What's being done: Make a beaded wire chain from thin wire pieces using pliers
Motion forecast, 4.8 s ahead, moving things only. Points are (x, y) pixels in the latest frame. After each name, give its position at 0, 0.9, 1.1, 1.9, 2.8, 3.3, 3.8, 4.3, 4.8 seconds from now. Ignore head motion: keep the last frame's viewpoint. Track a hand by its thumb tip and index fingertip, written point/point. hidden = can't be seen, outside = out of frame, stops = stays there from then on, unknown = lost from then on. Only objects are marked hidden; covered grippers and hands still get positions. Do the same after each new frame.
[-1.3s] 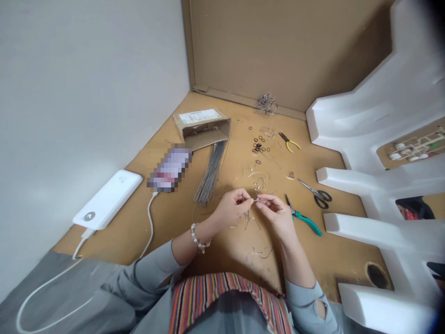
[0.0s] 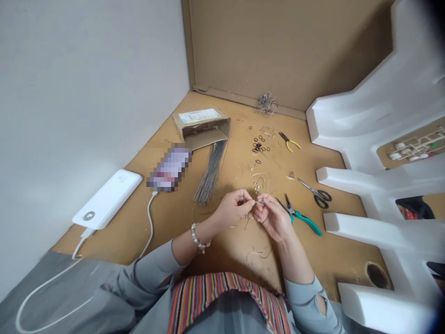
thin beaded wire chain: (255, 202) (256, 202) (257, 202) (259, 200) (258, 212) (260, 204) (258, 202) (253, 201) (252, 196)
left hand: (254, 203)/(250, 206) (255, 201)/(252, 207) (257, 202)/(253, 208) (256, 195)/(258, 196) (264, 211)/(256, 206) (263, 208)/(260, 206) (257, 197)/(254, 211) (259, 204)/(255, 205) (256, 197)/(256, 196)
right hand: (264, 199)/(260, 199) (261, 201)/(260, 198) (260, 203)/(261, 200) (264, 203)/(261, 203) (267, 205)/(263, 213) (266, 206)/(261, 205) (270, 203)/(268, 201) (271, 202)/(268, 201) (268, 198)/(266, 196)

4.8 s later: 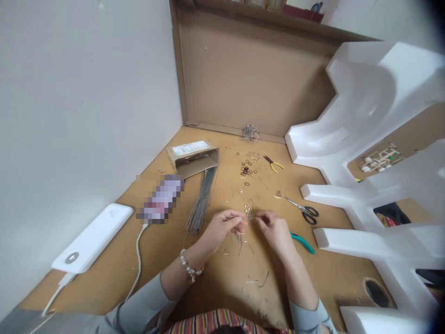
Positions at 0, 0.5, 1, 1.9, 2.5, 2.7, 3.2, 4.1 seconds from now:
left hand: (243, 219)/(244, 218) (241, 219)/(243, 219) (242, 220)/(244, 221) (241, 218)/(244, 219) (243, 219)/(245, 224) (242, 219)/(241, 224) (237, 216)/(236, 216) (235, 217)/(235, 216)
right hand: (257, 219)/(255, 217) (252, 220)/(251, 220) (255, 221)/(253, 216) (251, 224)/(252, 219) (247, 224)/(245, 223) (249, 222)/(248, 224) (246, 207)/(244, 206) (257, 215)/(255, 211)

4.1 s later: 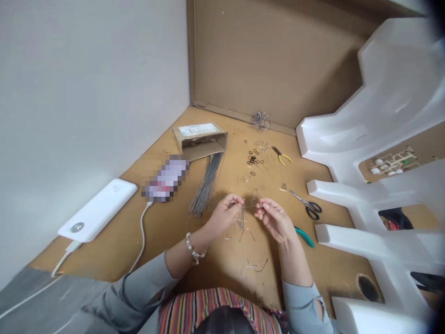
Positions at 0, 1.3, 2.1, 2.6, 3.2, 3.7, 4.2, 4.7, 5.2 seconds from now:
left hand: (241, 205)/(241, 204) (239, 204)/(240, 205) (239, 197)/(244, 204) (238, 196)/(241, 204) (240, 198)/(247, 204) (247, 209)/(251, 211) (248, 211)/(252, 213) (249, 210)/(250, 210) (242, 199)/(250, 208)
right hand: (264, 205)/(262, 201) (258, 210)/(257, 205) (269, 200)/(266, 197) (253, 205)/(253, 205) (257, 204)/(259, 202) (261, 205)/(259, 198) (263, 201)/(262, 201) (261, 206)/(263, 200) (255, 209)/(253, 207)

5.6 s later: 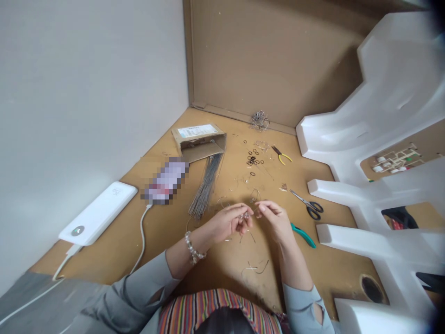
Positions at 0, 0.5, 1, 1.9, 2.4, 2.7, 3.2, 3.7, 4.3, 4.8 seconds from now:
thin beaded wire chain: (246, 214) (234, 203) (245, 205) (252, 212) (252, 212) (248, 212) (250, 213) (248, 210) (250, 212) (235, 197)
left hand: (246, 207)/(251, 214) (239, 198)/(237, 202) (243, 202)/(247, 206) (247, 206)/(254, 212) (247, 206)/(252, 212) (245, 204)/(250, 210) (253, 215)/(250, 212) (249, 209)/(253, 211) (248, 210)/(252, 210) (236, 196)/(235, 194)
right hand: (262, 206)/(259, 204) (260, 201)/(254, 199) (258, 205)/(257, 201) (262, 207)/(258, 205) (261, 212)/(261, 206) (255, 215)/(254, 207) (255, 212)/(253, 213) (261, 207)/(259, 207) (263, 206)/(260, 207) (258, 196)/(255, 197)

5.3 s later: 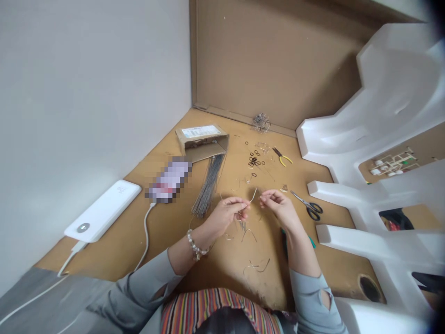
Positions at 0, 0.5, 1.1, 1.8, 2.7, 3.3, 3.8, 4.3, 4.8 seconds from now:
thin beaded wire chain: (249, 202) (257, 217) (257, 217) (258, 216) (254, 214) (243, 209) (246, 214) (246, 222) (245, 218)
left hand: (248, 205)/(249, 204) (257, 217)/(257, 218) (258, 218)/(257, 218) (256, 217)/(257, 218) (250, 207)/(255, 207) (231, 188)/(239, 189) (237, 192)/(241, 200) (243, 197)/(245, 203) (247, 202)/(250, 207)
right hand: (262, 198)/(261, 196) (272, 202)/(268, 199) (272, 202)/(270, 200) (271, 205)/(271, 199) (270, 206)/(269, 202) (268, 206)/(267, 202) (265, 207)/(263, 205) (260, 209)/(256, 209) (260, 211)/(257, 210)

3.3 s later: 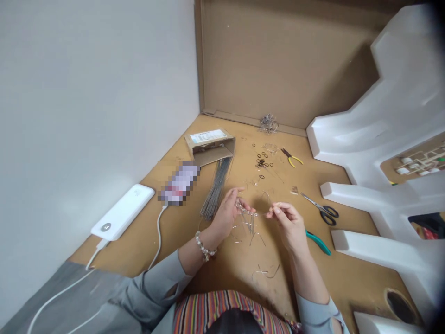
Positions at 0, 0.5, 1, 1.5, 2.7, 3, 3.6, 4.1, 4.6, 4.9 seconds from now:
teal-handled needle-nose pliers: (311, 237) (311, 237) (311, 237) (311, 237) (311, 237) (296, 232) (281, 252) (263, 242) (260, 242) (259, 241)
thin beaded wire chain: (249, 212) (252, 217) (252, 225) (251, 222) (243, 210) (246, 202) stops
left hand: (236, 191)/(245, 192) (242, 195)/(247, 203) (248, 200)/(251, 206) (253, 205)/(255, 210) (240, 195)/(244, 199) (242, 196)/(247, 200) (244, 200)/(248, 202) stops
right hand: (275, 209)/(274, 206) (272, 210)/(270, 208) (266, 213)/(262, 212) (266, 215)/(263, 214) (255, 236)/(253, 225) (297, 248)/(307, 230) (288, 250)/(284, 239) (278, 238)/(271, 226) (278, 236)/(267, 228) (277, 235)/(266, 227)

